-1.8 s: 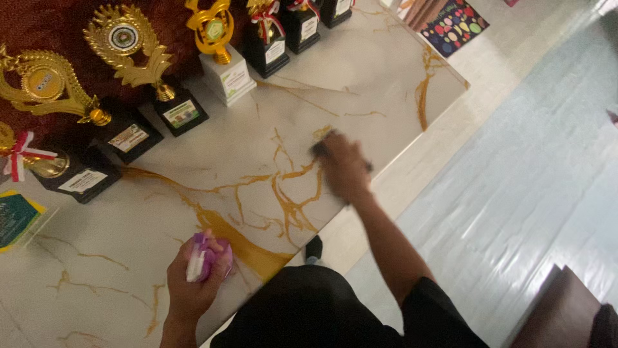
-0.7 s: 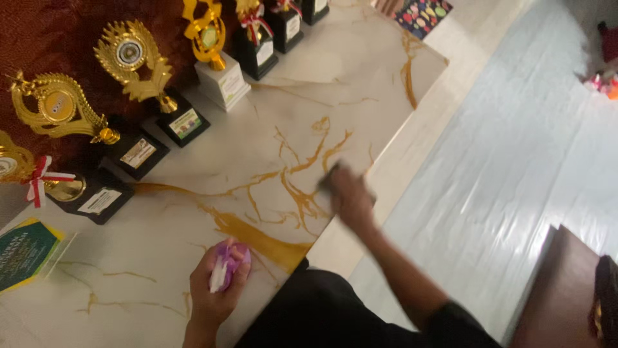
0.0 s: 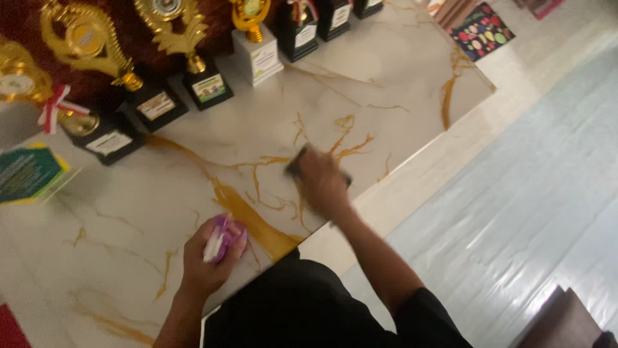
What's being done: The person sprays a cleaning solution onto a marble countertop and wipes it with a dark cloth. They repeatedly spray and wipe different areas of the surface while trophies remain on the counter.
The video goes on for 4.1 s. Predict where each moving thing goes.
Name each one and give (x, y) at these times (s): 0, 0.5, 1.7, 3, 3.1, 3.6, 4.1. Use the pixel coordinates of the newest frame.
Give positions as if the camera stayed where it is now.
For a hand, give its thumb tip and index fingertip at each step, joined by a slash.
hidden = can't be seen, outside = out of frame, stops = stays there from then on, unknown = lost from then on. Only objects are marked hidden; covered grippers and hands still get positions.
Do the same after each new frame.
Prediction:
purple spray bottle: (224, 239) (223, 246) (123, 275) (118, 318) (121, 320) (117, 330) outside
dark folded cloth: (314, 169) (309, 172) (270, 212) (270, 239) (253, 231) (236, 232) (244, 223)
left hand: (241, 239)/(231, 219) (239, 246)/(230, 229) (140, 276)/(125, 251) (136, 318)/(123, 292) (137, 319)/(121, 294) (137, 330)/(124, 305) outside/(78, 329)
right hand: (306, 181)/(305, 166) (303, 184)/(298, 165) (255, 218)/(257, 197) (254, 250)/(257, 221) (241, 242)/(238, 214) (230, 242)/(223, 216) (233, 231)/(232, 206)

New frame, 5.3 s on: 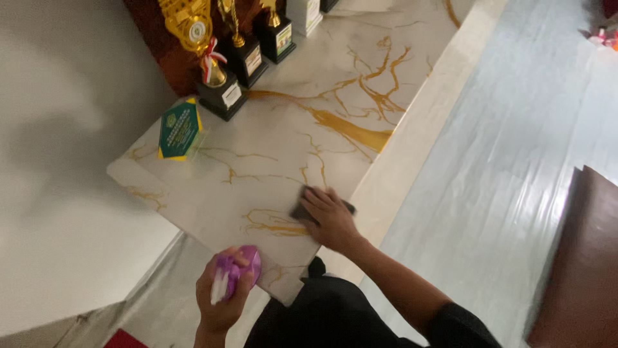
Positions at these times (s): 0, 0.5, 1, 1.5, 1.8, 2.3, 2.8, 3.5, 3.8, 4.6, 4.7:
purple spray bottle: (236, 272) (242, 278) (246, 284) (217, 288) (173, 299) (123, 318) (119, 332) outside outside (176, 288) (196, 279)
dark folded cloth: (319, 206) (306, 191) (312, 186) (312, 198) (281, 214) (243, 235) (242, 227) (176, 225) (156, 211) (259, 252) (294, 211)
left hand: (248, 270)/(235, 251) (256, 274)/(237, 255) (261, 281)/(242, 261) (230, 286)/(217, 267) (190, 299)/(179, 279) (140, 316)/(126, 296) (137, 328)/(119, 311) outside/(100, 343) outside/(79, 341) (188, 286)/(171, 268) (207, 278)/(188, 261)
right hand: (306, 216)/(305, 194) (296, 207)/(293, 185) (303, 200)/(298, 179) (301, 212)/(300, 189) (274, 231)/(269, 206) (230, 250)/(224, 229) (230, 244)/(228, 222) (168, 242)/(154, 220) (138, 229)/(138, 202) (256, 264)/(240, 245) (289, 223)/(273, 205)

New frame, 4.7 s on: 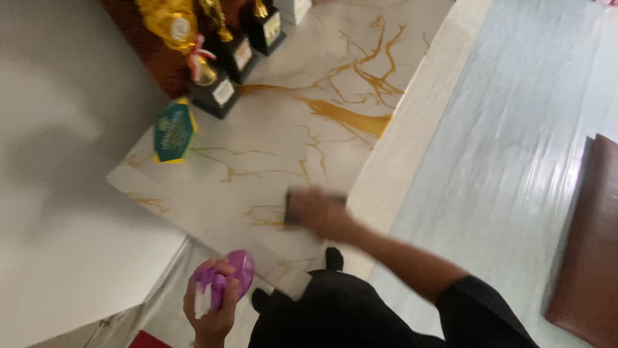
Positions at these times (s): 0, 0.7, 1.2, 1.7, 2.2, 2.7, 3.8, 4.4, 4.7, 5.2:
purple spray bottle: (222, 280) (217, 310) outside outside outside outside outside outside outside outside
dark folded cloth: (311, 207) (272, 227) (183, 243) (236, 292) (229, 279) (209, 224) (173, 200) (223, 253) (285, 293) (302, 269)
left hand: (233, 279)/(214, 262) (233, 301)/(213, 292) outside outside outside outside outside outside outside (290, 342)/(264, 327)
right hand: (307, 219)/(290, 202) (267, 247)/(250, 233) (178, 259)/(160, 247) (221, 283)/(224, 286) (229, 289)/(211, 285) (190, 237)/(182, 228) (156, 217)/(142, 201) (220, 277)/(205, 269) (291, 310)/(274, 314) (301, 285)/(284, 273)

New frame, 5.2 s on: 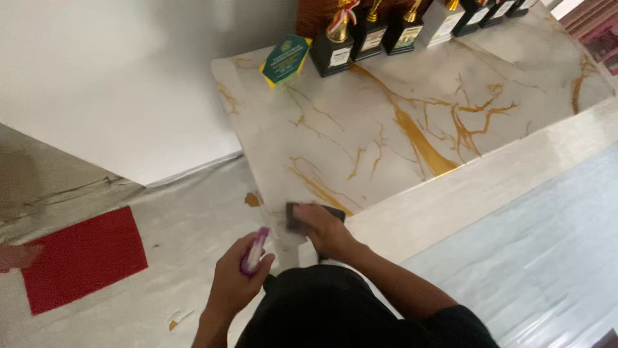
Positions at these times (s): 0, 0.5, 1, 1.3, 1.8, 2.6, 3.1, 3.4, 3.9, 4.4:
purple spray bottle: (254, 253) (297, 223) (282, 221) (259, 196) (263, 166) (311, 159) (370, 170) (370, 181) (387, 185) (360, 160)
dark folded cloth: (311, 217) (326, 183) (306, 131) (305, 164) (302, 160) (358, 189) (377, 186) (410, 180) (413, 168) (380, 161)
left hand: (271, 256)/(260, 232) (318, 227)/(309, 203) (300, 223)/(281, 206) (277, 197)/(262, 179) (279, 171)/(274, 151) (325, 164)/(322, 141) (377, 174)/(374, 153) (377, 181)/(373, 162) (399, 194)/(394, 172) (374, 170)/(371, 144)
right hand: (301, 229)/(296, 210) (334, 166)/(317, 174) (292, 144)/(287, 126) (294, 182)/(287, 160) (288, 177)/(282, 152) (349, 205)/(339, 185) (369, 199)/(363, 177) (396, 190)/(394, 169) (417, 161)/(404, 157) (366, 162)/(367, 145)

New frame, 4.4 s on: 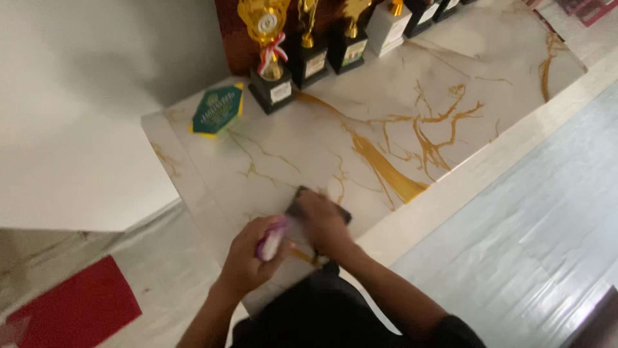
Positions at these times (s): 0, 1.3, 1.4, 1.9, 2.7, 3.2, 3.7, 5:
purple spray bottle: (271, 239) (257, 232) (265, 234) (304, 226) (279, 232) (269, 224) (275, 227) (306, 251)
dark folded cloth: (316, 210) (349, 189) (331, 218) (354, 217) (363, 181) (324, 147) (305, 140) (342, 205)
left hand: (291, 245)/(281, 218) (270, 231)/(264, 216) (279, 231)/(273, 224) (317, 221)/(303, 205) (289, 227)/(270, 212) (283, 225)/(268, 203) (290, 226)/(274, 206) (319, 246)/(305, 231)
right hand: (301, 214)/(299, 194) (333, 192)/(333, 169) (322, 232)/(312, 210) (345, 226)/(336, 208) (358, 189)/(352, 176) (304, 149)/(303, 126) (299, 154)/(292, 130) (337, 218)/(329, 195)

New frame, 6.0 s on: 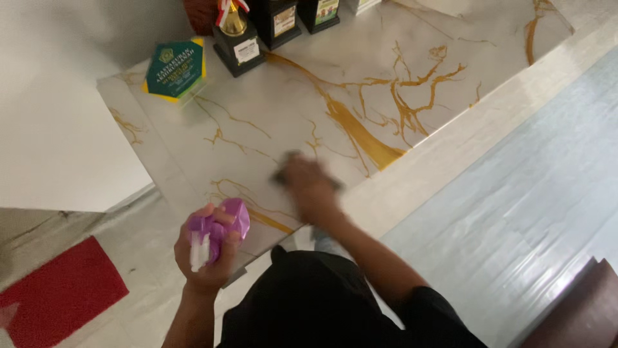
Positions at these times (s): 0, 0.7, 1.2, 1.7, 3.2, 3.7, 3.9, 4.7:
purple spray bottle: (217, 232) (253, 203) (273, 185) (280, 179) (265, 199) (297, 205) (347, 198) (370, 168)
dark folded cloth: (304, 177) (317, 145) (304, 81) (341, 72) (369, 162) (369, 177) (378, 177) (385, 151)
left hand: (234, 229)/(209, 209) (268, 203)/(249, 181) (286, 180)/(266, 165) (293, 175)/(271, 160) (281, 204)/(272, 179) (315, 210)/(307, 183) (362, 208)/(360, 180) (386, 171)/(367, 154)
right hand: (294, 191)/(287, 167) (303, 159)/(299, 132) (295, 84)/(291, 80) (327, 84)/(326, 61) (353, 165)/(355, 154) (357, 185)/(359, 166) (382, 182)/(376, 171) (375, 159)/(365, 137)

